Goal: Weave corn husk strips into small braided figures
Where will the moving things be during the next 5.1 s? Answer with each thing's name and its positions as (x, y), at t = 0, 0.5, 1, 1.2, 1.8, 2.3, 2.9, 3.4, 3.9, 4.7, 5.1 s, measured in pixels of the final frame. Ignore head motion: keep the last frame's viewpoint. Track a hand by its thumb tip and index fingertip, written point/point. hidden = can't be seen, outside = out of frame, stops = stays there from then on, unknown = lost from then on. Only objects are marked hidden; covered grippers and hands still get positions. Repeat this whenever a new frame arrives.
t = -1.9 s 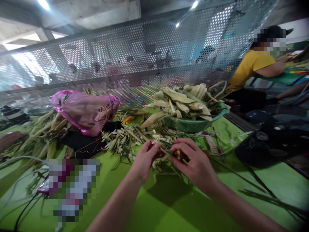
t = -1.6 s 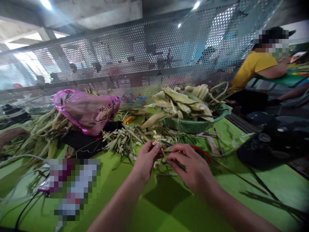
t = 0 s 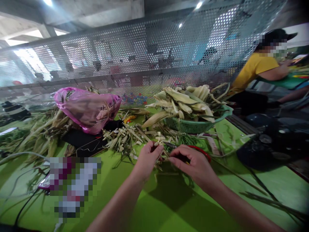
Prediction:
small braided corn husk figure: (163, 151) (164, 151) (166, 152) (167, 152) (167, 152) (171, 153) (172, 153) (173, 154) (172, 154) (165, 152) (167, 151)
left hand: (165, 145)/(161, 150) (167, 146)/(163, 152) (173, 153)/(167, 149) (171, 152)/(165, 150) (169, 152)/(164, 151) (174, 157)/(167, 156) (176, 161)/(171, 162) (177, 158)/(173, 160) unknown
right hand: (171, 157)/(172, 160) (172, 155)/(174, 161) (173, 155)/(175, 159) (174, 154)/(176, 158) (173, 155)/(175, 158) (172, 153)/(172, 150) (173, 152)/(171, 151) (173, 152)/(173, 152) (172, 152)/(173, 152) (170, 157)/(172, 160) (172, 154)/(172, 155)

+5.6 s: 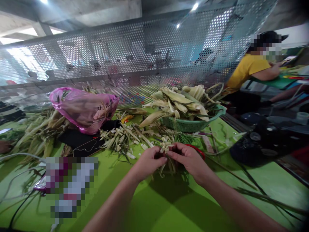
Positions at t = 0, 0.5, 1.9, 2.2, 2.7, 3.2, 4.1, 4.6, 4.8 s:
left hand: (167, 160)/(165, 159) (167, 155)/(164, 155) (168, 152)/(164, 154) (166, 152)/(163, 154) (166, 152)/(162, 154) (168, 151)/(165, 157) (164, 154)/(160, 156) (164, 159)/(164, 159) (167, 154)/(165, 155)
right hand: (166, 152)/(168, 152) (167, 151)/(169, 152) (167, 152)/(170, 154) (168, 153)/(172, 156) (166, 155)/(169, 155) (171, 157)/(173, 163) (168, 151)/(169, 152) (163, 150)/(166, 150) (166, 150)/(168, 150)

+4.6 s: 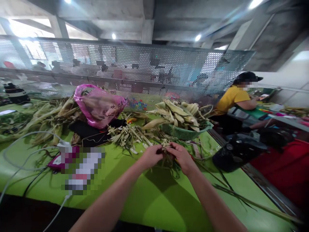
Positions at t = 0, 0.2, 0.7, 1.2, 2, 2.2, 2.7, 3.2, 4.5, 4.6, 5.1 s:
small braided corn husk figure: (165, 150) (167, 149) (169, 151) (170, 155) (169, 151) (167, 151) (167, 151) (168, 151) (164, 150) stops
left hand: (164, 156)/(164, 156) (168, 151)/(165, 152) (172, 154)/(167, 154) (170, 159)/(166, 159) (173, 151)/(168, 150) (171, 148)/(168, 151) (170, 148)/(164, 151) (171, 151)/(165, 152) (165, 145)/(161, 148) (165, 145)/(162, 149) (163, 142)/(159, 146)
right hand: (165, 147)/(167, 148) (167, 147)/(168, 148) (170, 147)/(170, 149) (171, 150)/(172, 154) (173, 148)/(173, 151) (172, 149)/(172, 148) (172, 150)/(171, 152) (172, 148)/(171, 146) (166, 151)/(166, 151) (166, 151)/(166, 152) (168, 150)/(167, 148)

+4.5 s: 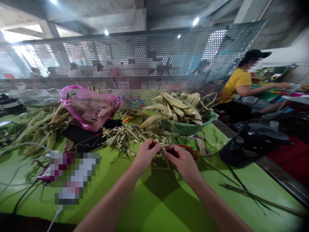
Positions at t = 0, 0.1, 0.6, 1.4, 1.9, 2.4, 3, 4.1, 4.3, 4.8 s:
right hand: (164, 151)/(164, 151) (164, 151)/(164, 151) (166, 150)/(165, 147) (161, 154)/(162, 154) (162, 153)/(163, 154) (163, 152)/(164, 153) (161, 154)/(164, 153) (168, 147)/(168, 144) (167, 148)/(169, 149) (165, 150)/(166, 150)

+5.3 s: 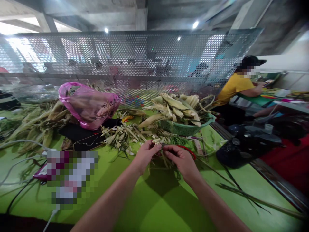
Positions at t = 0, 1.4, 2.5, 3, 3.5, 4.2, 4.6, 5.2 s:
small braided corn husk figure: (159, 148) (158, 148) (153, 149) (158, 145) (156, 145) (133, 136) (130, 135) (126, 133)
left hand: (163, 145)/(160, 147) (160, 143)/(158, 142) (147, 139)/(146, 137) (162, 150)/(162, 148) (158, 140)/(157, 145) (133, 127)/(136, 129) unknown
right hand: (164, 151)/(163, 149) (169, 146)/(168, 145) (162, 153)/(162, 150) (165, 151)/(167, 147) (163, 151)/(165, 147) (157, 163)/(157, 161) (162, 159)/(162, 161) (165, 159)/(160, 158)

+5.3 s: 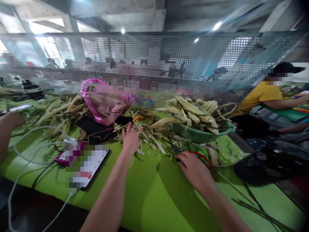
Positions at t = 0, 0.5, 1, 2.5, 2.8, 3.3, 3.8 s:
long pale green corn husk: hidden hidden (200, 103) (159, 127) (161, 131) (163, 133) (164, 132)
left hand: (138, 140)/(142, 130) (142, 136)/(146, 130) (155, 140)/(160, 137) (165, 136)/(165, 139) (164, 136)/(166, 139) (167, 138)/(167, 140) (163, 147)/(166, 140)
right hand: (180, 161)/(174, 159) (185, 152)/(181, 150) (201, 109)/(201, 109) (169, 143)/(171, 139) (168, 142)/(168, 140) (168, 147)/(168, 140) (169, 144)/(171, 138)

